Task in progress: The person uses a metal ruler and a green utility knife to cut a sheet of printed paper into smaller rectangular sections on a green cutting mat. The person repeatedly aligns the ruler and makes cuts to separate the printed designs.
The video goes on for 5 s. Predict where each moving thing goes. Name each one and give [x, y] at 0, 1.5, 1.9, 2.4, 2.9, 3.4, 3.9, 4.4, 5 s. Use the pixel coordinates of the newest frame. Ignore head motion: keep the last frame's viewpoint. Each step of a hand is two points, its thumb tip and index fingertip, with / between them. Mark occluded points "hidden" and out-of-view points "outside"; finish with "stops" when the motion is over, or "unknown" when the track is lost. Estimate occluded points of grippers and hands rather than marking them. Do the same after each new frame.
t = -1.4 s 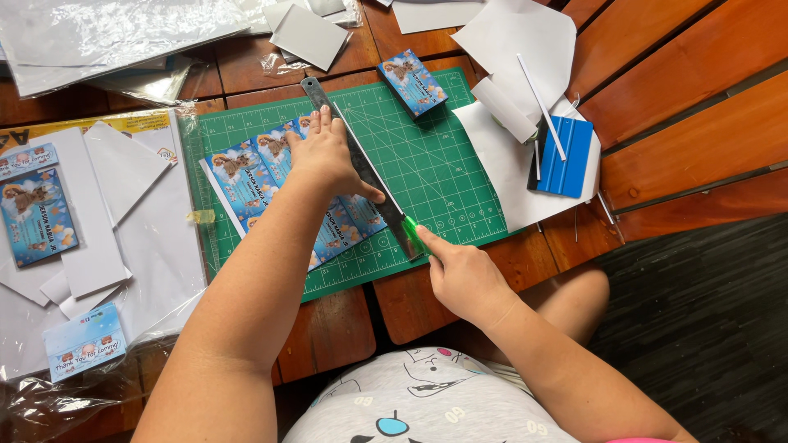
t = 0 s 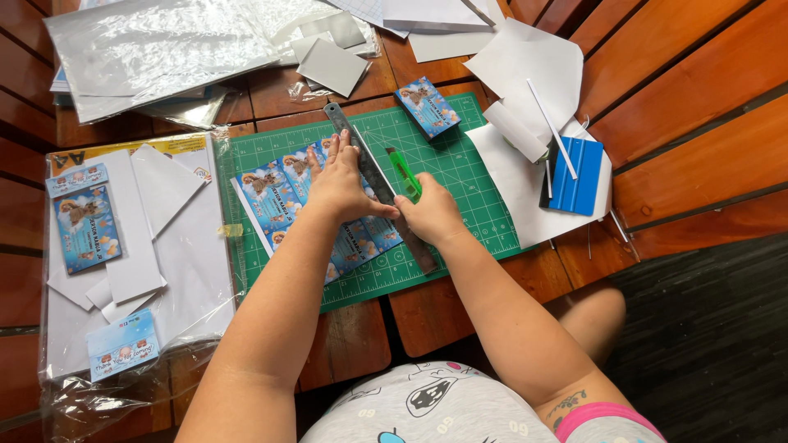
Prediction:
green utility knife: [404, 174] [397, 200] [405, 216] [418, 238] [452, 223] [416, 187] [413, 193] [400, 194] [437, 235]
left hand: [401, 215]/[358, 154] [402, 218]/[366, 145] stops
right hand: [400, 199]/[409, 186] [413, 220]/[397, 189] [422, 237]/[405, 204] [438, 259]/[418, 226] [467, 245]/[463, 206] [411, 220]/[413, 212] [408, 209]/[414, 194] [412, 211]/[398, 185] [454, 251]/[432, 223]

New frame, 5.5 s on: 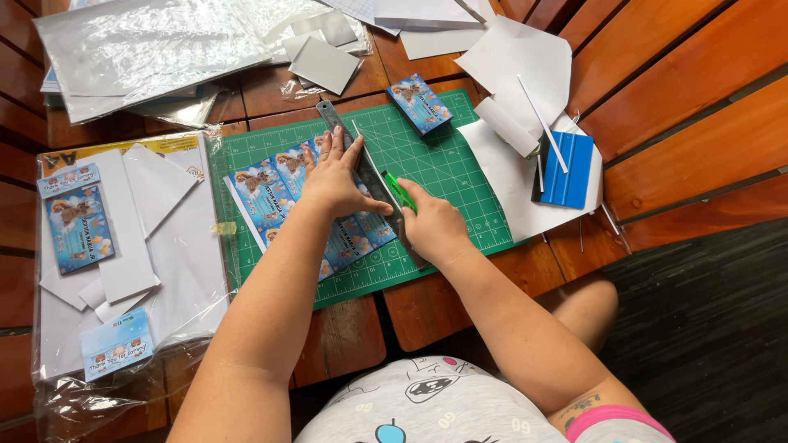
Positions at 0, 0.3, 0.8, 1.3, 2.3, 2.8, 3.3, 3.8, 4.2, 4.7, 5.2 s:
green utility knife: [398, 192] [393, 192] [392, 200] [403, 217] [419, 184] [420, 180] [451, 174] [432, 181] [586, 128] [571, 160] [450, 175]
metal ruler: [373, 183] [372, 183] [372, 182] [372, 181] [364, 186] [363, 185] [367, 184] [368, 185] [368, 181] [364, 170] [365, 169]
blue printed sheet of cards: [305, 210] [305, 210] [305, 210] [306, 209] [314, 207] [315, 206] [314, 206] [315, 209] [315, 207] [328, 222] [333, 223]
thin white paper strip: [372, 158] [372, 158] [372, 158] [372, 158] [410, 148] [396, 153] [394, 208] [391, 151] [552, 118] [553, 138] [553, 154]
right hand: [408, 213]/[400, 183] [406, 211]/[394, 182] [409, 213]/[394, 189] [421, 232]/[406, 209] [431, 202]/[433, 201] [435, 202]/[438, 197] [450, 201]/[451, 194] [431, 201]/[434, 204] [583, 141]/[580, 138] [573, 169]/[550, 152] [438, 211]/[446, 186]

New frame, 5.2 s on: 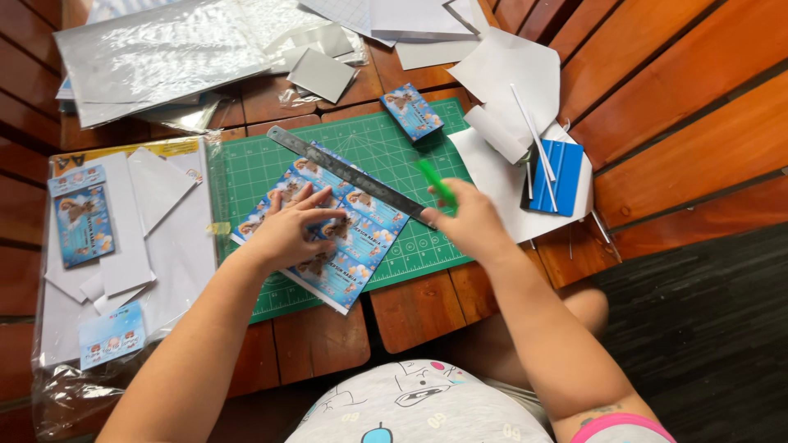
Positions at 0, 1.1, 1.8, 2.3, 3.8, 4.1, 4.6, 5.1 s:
green utility knife: [436, 183] [462, 220] [422, 239] [434, 230] [428, 247] stops
metal ruler: [353, 176] [412, 137] [374, 192] [370, 200] stops
blue printed sheet of cards: [323, 228] [318, 214] [307, 212] stops
left hand: [335, 247]/[344, 213] [368, 205]/[337, 176] [341, 174]/[314, 154] [373, 196]/[337, 152] [374, 207]/[333, 150] stops
right hand: [423, 218]/[432, 193] [444, 242]/[444, 223] [418, 264]/[415, 247] [424, 261]/[421, 246] [424, 272]/[418, 258] stops

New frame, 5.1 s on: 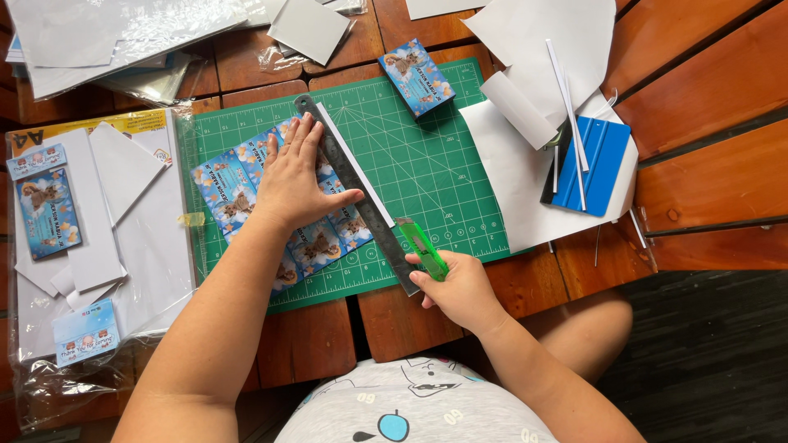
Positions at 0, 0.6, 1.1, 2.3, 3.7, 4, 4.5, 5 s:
green utility knife: [422, 249] [421, 249] [420, 249] [425, 246] [331, 116] [330, 115] [325, 118] [336, 129]
blue printed sheet of cards: [292, 202] [291, 202] [291, 202] [290, 204] [277, 208] stops
left hand: [364, 197]/[320, 126] [365, 197]/[321, 126] [364, 198]/[320, 126] [374, 220]/[317, 124] [343, 174]/[314, 128] [340, 172]/[320, 127] [336, 170]/[319, 126] [332, 178]/[313, 125]
right hand: [419, 276]/[413, 260] [417, 276]/[410, 260] [416, 276]/[409, 260] [414, 277]/[411, 259] [341, 130]/[334, 107] [342, 128]/[333, 107] [339, 128]/[329, 110] [350, 142]/[334, 125]

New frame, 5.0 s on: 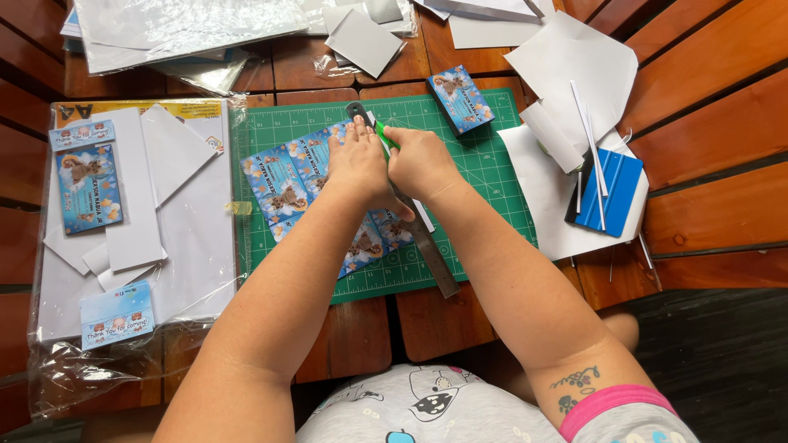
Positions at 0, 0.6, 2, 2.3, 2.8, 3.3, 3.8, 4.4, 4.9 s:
green utility knife: [384, 135] [402, 178] [431, 232] [439, 239] [455, 210] [381, 119] [377, 120] [386, 138] [398, 170]
left hand: [390, 178]/[374, 127] [410, 215]/[370, 129] [420, 221]/[372, 129] [422, 221]/[372, 129] [421, 221]/[371, 129] [402, 193]/[372, 128] [391, 171]/[378, 127] [381, 166]/[376, 128] [411, 214]/[370, 130]
right hand: [397, 148]/[381, 131] [420, 187]/[402, 165] [456, 253]/[437, 225] [459, 260]/[443, 234] [474, 235]/[455, 203] [395, 134]/[381, 111] [391, 133]/[379, 113] [399, 148]/[382, 129] [413, 177]/[397, 155]

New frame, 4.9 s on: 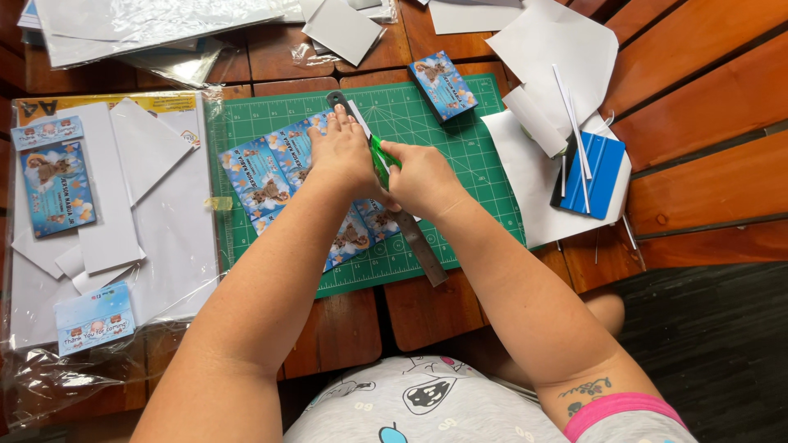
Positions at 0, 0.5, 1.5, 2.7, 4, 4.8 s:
green utility knife: [382, 161] [393, 175] [415, 216] [429, 241] [359, 111] [369, 126]
right hand: [397, 167]/[380, 145] [411, 190]/[393, 163] [436, 234]/[416, 203] [453, 266]/[434, 234] [371, 124]/[362, 104] [379, 135]/[365, 118]

